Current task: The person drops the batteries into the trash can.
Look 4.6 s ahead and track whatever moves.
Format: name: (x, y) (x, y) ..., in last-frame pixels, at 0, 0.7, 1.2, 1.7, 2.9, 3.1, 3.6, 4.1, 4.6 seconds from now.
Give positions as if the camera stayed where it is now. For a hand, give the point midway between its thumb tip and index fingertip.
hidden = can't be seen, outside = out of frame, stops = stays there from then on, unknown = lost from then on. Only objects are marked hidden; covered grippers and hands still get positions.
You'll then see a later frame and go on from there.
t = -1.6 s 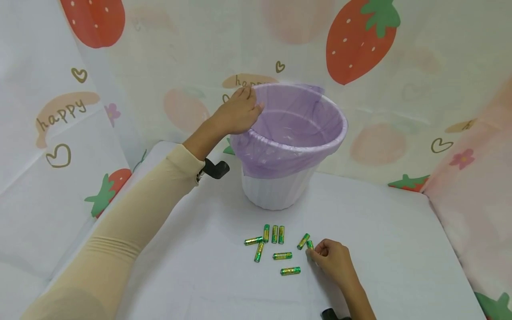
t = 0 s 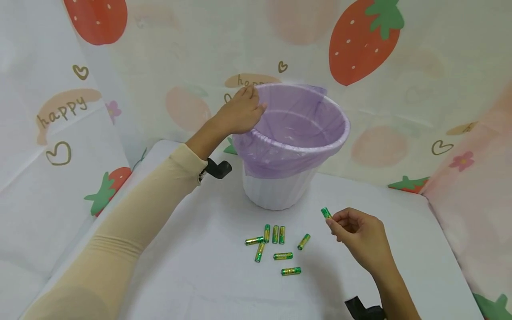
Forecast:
green and gold battery: (329, 217) (337, 163) (330, 131) (318, 115) hidden hidden hidden hidden hidden
right hand: (320, 219) (329, 171) (325, 138) (313, 120) (309, 125) (314, 133) (314, 164) (313, 193) (309, 213)

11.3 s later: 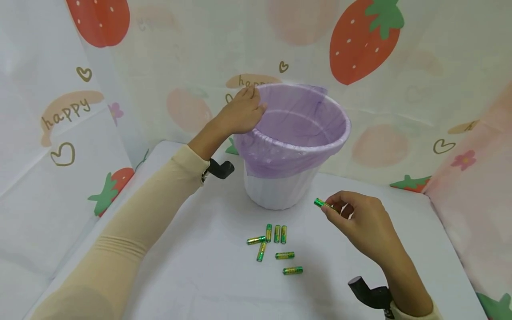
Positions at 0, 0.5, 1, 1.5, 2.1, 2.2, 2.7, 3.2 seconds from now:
green and gold battery: (323, 205) (327, 182) (331, 146) (331, 132) (325, 126) (323, 125) (319, 133) hidden
right hand: (315, 205) (318, 184) (322, 150) (321, 131) (315, 126) (314, 126) (311, 131) (312, 131)

